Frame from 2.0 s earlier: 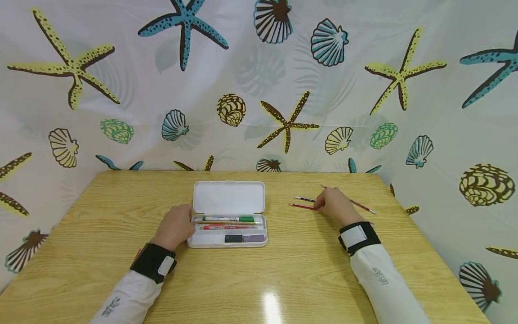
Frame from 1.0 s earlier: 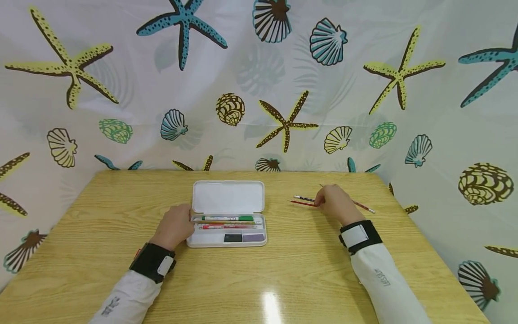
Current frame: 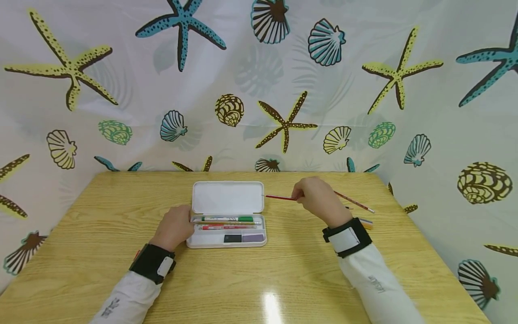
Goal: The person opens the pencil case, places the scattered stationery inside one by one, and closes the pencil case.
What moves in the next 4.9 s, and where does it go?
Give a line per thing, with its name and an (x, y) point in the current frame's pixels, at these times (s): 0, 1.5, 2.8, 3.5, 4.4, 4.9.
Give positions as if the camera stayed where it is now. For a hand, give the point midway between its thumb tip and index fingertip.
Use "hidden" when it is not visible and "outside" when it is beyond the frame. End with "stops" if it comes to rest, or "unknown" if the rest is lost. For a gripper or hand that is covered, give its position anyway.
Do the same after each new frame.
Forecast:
red pencil: (295, 200) (226, 220) stops
right hand: (295, 198) (237, 215) (230, 218) (254, 207) (304, 182) (336, 177)

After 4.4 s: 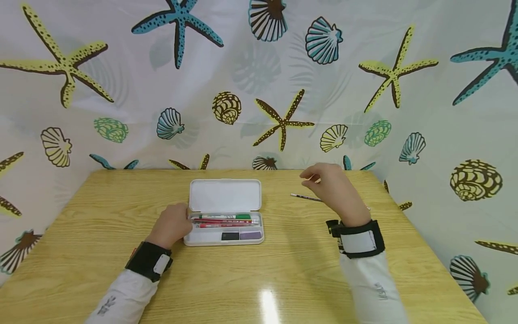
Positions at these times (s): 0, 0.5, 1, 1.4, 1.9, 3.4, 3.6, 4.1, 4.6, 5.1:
orange and blue striped eraser: (360, 220) (360, 220) (360, 220) (360, 220) (357, 219) (354, 218) (354, 216) (345, 206) (330, 201) (306, 201)
right hand: (302, 180) (333, 175) (353, 185) (355, 201) (350, 215) (348, 215) (348, 214) (338, 205) (323, 201) (301, 204)

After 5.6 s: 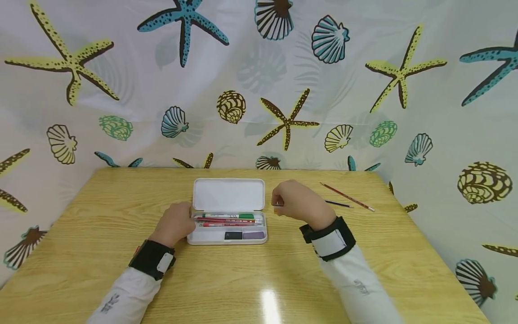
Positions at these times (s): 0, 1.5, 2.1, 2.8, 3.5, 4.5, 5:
orange and blue striped eraser: (279, 205) (209, 230) (209, 231) (208, 232) (209, 233) (212, 236) (212, 236)
right hand: (275, 208) (210, 230) (209, 233) (210, 233) (211, 232) (215, 227) (246, 202)

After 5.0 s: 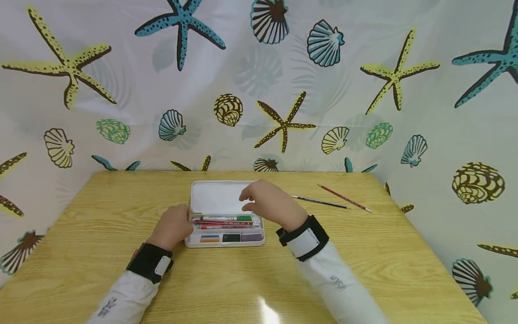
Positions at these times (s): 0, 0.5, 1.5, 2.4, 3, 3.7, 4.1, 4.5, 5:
dark blue pencil: (321, 202) (321, 202) (321, 202) (316, 200) (315, 204) (316, 206) (316, 204) (314, 199) (305, 193)
right hand: (244, 204) (273, 192) (308, 190) (310, 198) (310, 202) (308, 202) (310, 200) (307, 195) (298, 190)

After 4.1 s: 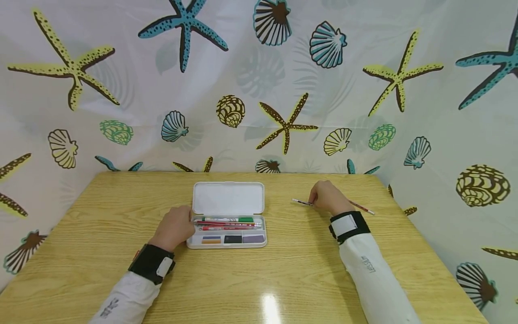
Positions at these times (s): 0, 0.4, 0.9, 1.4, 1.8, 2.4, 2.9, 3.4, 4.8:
dark blue pencil: (318, 206) (316, 201) (306, 194) (298, 196) (291, 197) (271, 201) (249, 209) (229, 217) (223, 217)
right hand: (312, 201) (309, 197) (300, 192) (292, 193) (285, 194) (266, 198) (246, 205) (227, 213) (219, 211)

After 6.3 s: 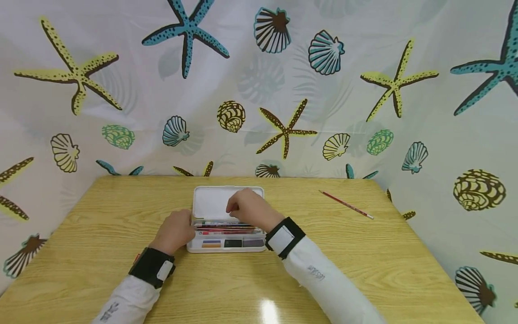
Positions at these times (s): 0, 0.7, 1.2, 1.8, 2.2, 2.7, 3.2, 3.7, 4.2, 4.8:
right hand: (232, 211) (256, 196) (278, 186) (315, 176) (327, 182) (337, 191) (338, 198) (340, 203) (340, 204) (334, 194)

